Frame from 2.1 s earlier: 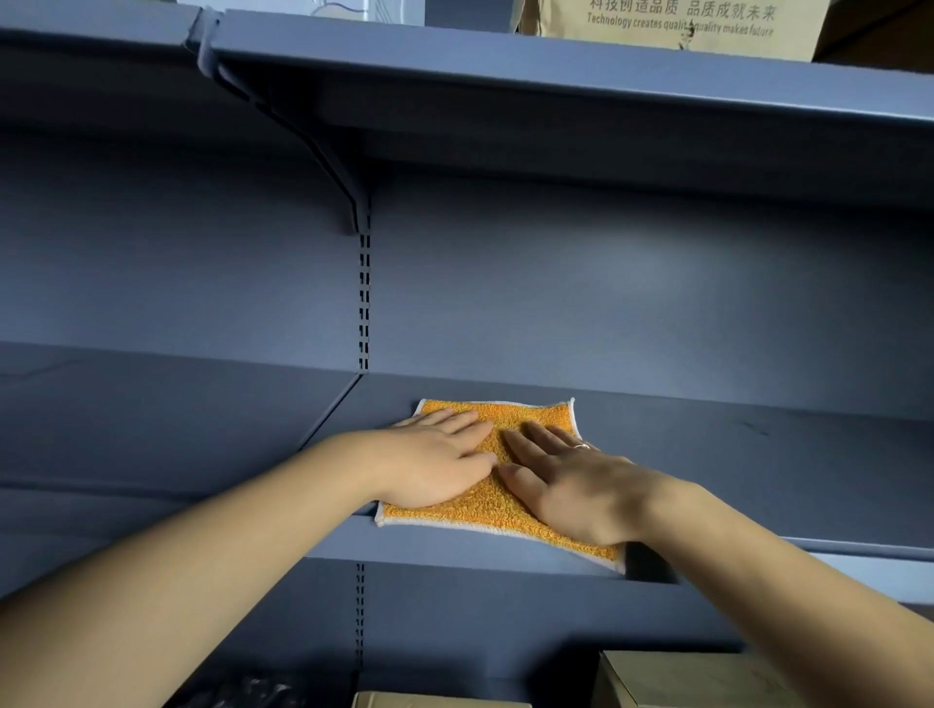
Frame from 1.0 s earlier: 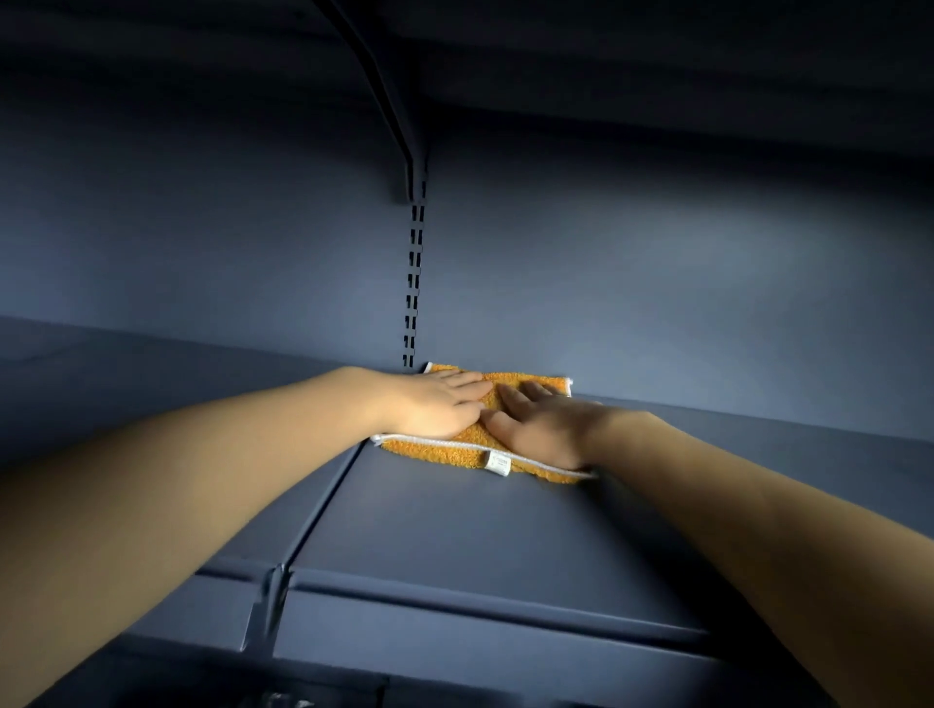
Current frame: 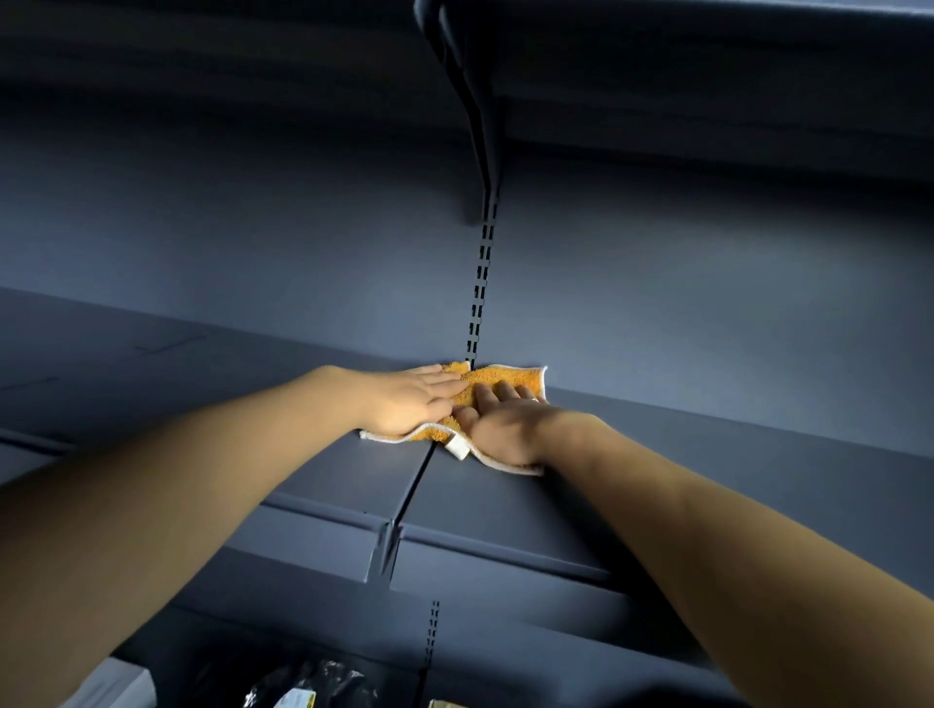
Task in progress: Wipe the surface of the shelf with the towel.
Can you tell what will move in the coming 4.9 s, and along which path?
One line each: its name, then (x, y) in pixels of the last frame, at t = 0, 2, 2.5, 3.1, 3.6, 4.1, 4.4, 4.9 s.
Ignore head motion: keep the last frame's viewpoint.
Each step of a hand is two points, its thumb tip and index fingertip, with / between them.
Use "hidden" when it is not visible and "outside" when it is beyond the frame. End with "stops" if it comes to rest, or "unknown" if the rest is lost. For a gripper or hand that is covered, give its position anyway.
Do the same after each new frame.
orange towel with white trim: (464, 409) (372, 430) (352, 420) (350, 425) (358, 417) (385, 382) stops
left hand: (443, 404)/(450, 378) (357, 427)/(382, 402) (338, 418)/(372, 388) (332, 419)/(373, 393) (345, 415)/(376, 385) (363, 372)/(386, 356) (369, 370)/(388, 352) (361, 368)/(382, 352)
right hand: (458, 403)/(483, 382) (348, 434)/(382, 404) (347, 433)/(374, 400) (326, 436)/(374, 403) (326, 420)/(375, 392) (375, 378)/(412, 364) (365, 372)/(407, 370) (370, 370)/(415, 366)

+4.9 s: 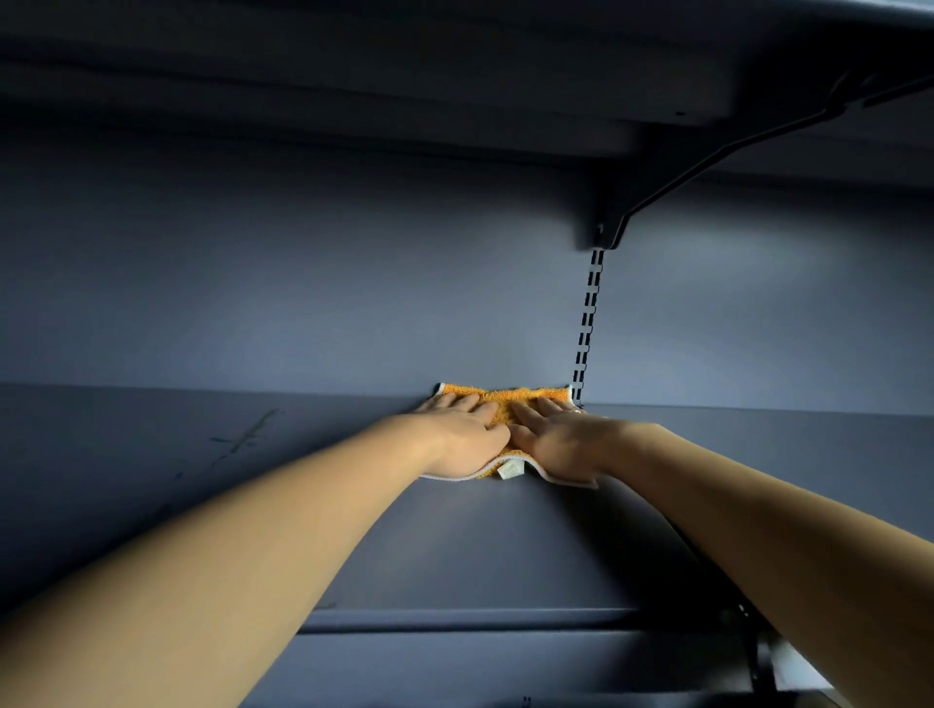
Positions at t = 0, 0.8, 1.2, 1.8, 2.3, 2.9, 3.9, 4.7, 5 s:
orange towel with white trim: (505, 425) (474, 474) (479, 505) (466, 506) (300, 491) (301, 497) (343, 424) (249, 426) (211, 453)
left hand: (495, 421)/(490, 396) (464, 476)/(460, 434) (470, 505)/(464, 450) (465, 509)/(460, 452) (281, 496)/(310, 439) (280, 494)/(307, 441) (321, 417)/(336, 392) (220, 428)/(248, 398) (183, 458)/(219, 420)
right hand: (498, 420)/(514, 404) (473, 495)/(480, 450) (491, 540)/(475, 472) (474, 524)/(478, 465) (298, 509)/(330, 457) (314, 505)/(347, 463) (334, 426)/(363, 395) (233, 431)/(284, 403) (147, 470)/(253, 437)

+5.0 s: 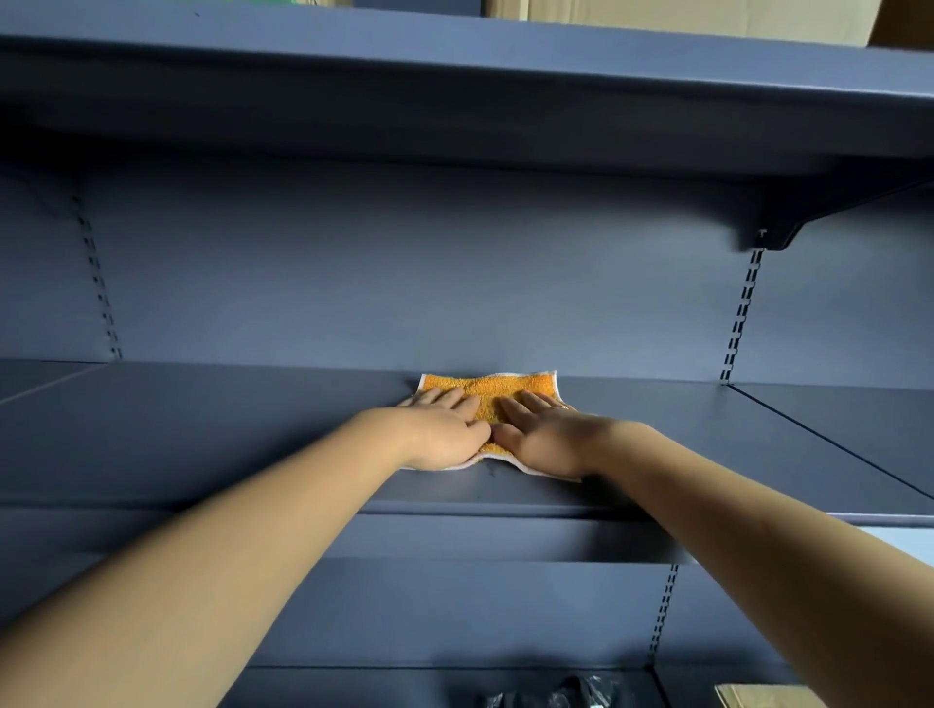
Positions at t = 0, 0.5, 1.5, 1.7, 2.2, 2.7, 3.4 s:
orange towel with white trim: (487, 415) (491, 445) (445, 404) (444, 395) (382, 394) (369, 405) (367, 449)
left hand: (479, 417)/(474, 391) (484, 441)/(480, 406) (434, 395)/(437, 376) (433, 387)/(437, 370) (369, 387)/(378, 368) (353, 401)/(363, 381) (352, 434)/(367, 401)
right hand: (485, 421)/(494, 406) (491, 453)/(500, 419) (439, 404)/(457, 379) (437, 394)/(456, 372) (376, 391)/(401, 376) (362, 406)/(388, 384) (356, 445)/(382, 407)

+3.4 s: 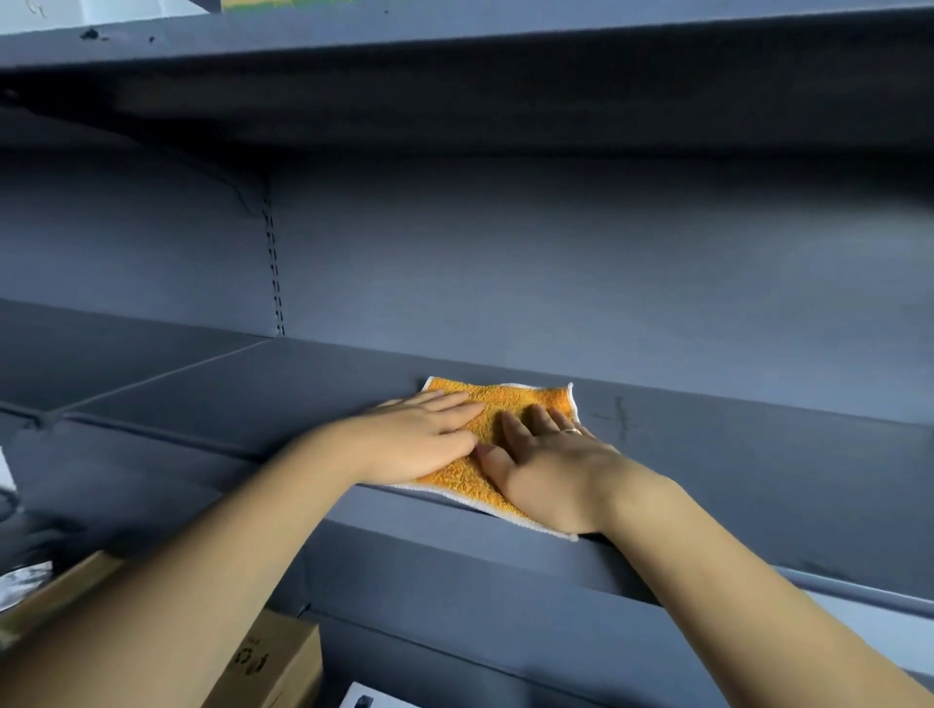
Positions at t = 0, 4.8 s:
orange towel with white trim: (485, 445) (314, 401)
left hand: (472, 428)/(488, 396) (300, 390)/(326, 369)
right hand: (476, 440)/(502, 404) (271, 397)/(339, 379)

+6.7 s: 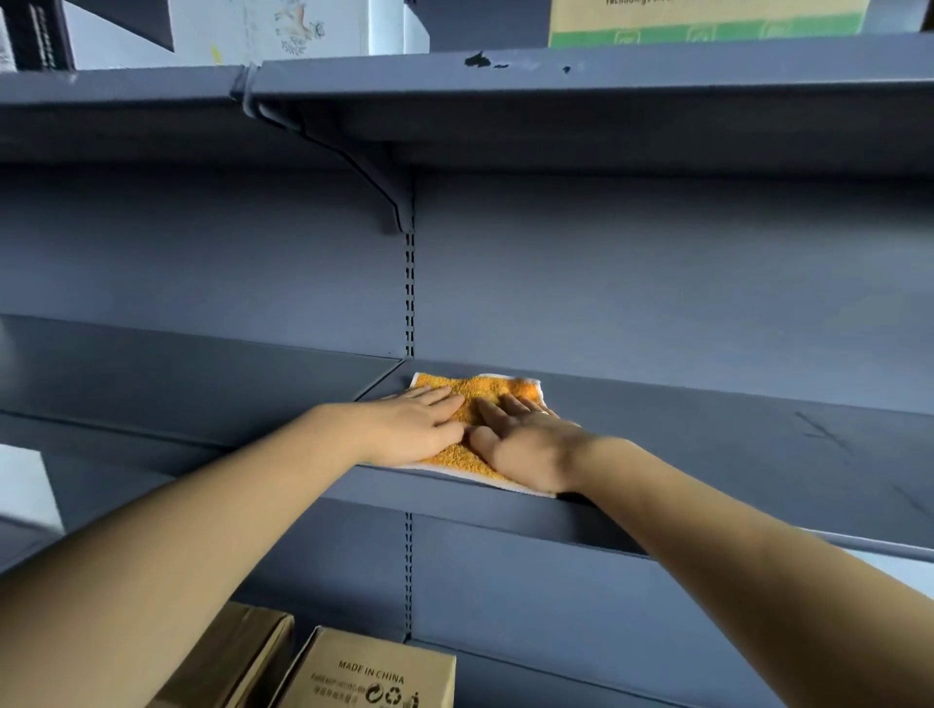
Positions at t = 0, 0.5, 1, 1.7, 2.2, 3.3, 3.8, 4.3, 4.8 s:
orange towel with white trim: (468, 423) (469, 427) (451, 416) (346, 405) (370, 394) (343, 370) (309, 371) (301, 377) (282, 387)
left hand: (462, 419)/(464, 389) (463, 419)/(473, 394) (445, 407)/(462, 383) (336, 402)/(359, 371) (358, 387)/(377, 364) (313, 361)/(338, 354) (290, 367)/(311, 351) (283, 372)/(307, 355) (260, 383)/(287, 360)
right hand: (467, 425)/(480, 396) (458, 432)/(463, 401) (439, 427)/(444, 404) (344, 411)/(364, 389) (356, 396)/(390, 384) (336, 364)/(374, 357) (307, 393)/(327, 375) (300, 393)/(323, 379) (278, 393)/(309, 390)

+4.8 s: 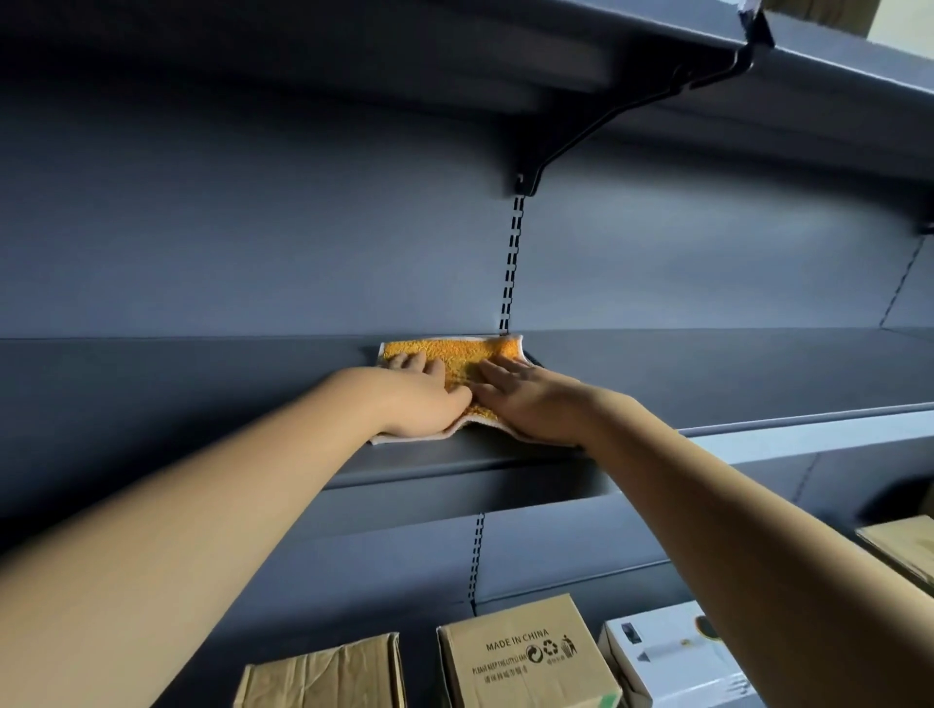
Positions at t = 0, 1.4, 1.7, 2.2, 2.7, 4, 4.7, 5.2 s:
orange towel with white trim: (460, 382) (464, 406) (393, 415) (367, 393) (373, 356) (312, 384) (320, 426) (260, 394)
left hand: (460, 381)/(437, 350) (463, 396)/(446, 364) (386, 404)/(380, 368) (360, 386)/(361, 352) (359, 350)/(358, 330) (296, 387)/(300, 355) (313, 419)/(322, 373) (243, 387)/(261, 357)
right hand: (479, 390)/(473, 381) (469, 407)/(464, 382) (390, 416)/(401, 374) (353, 400)/(370, 360) (364, 356)/(376, 334) (295, 388)/(323, 363) (309, 435)/(322, 379) (240, 399)/(273, 358)

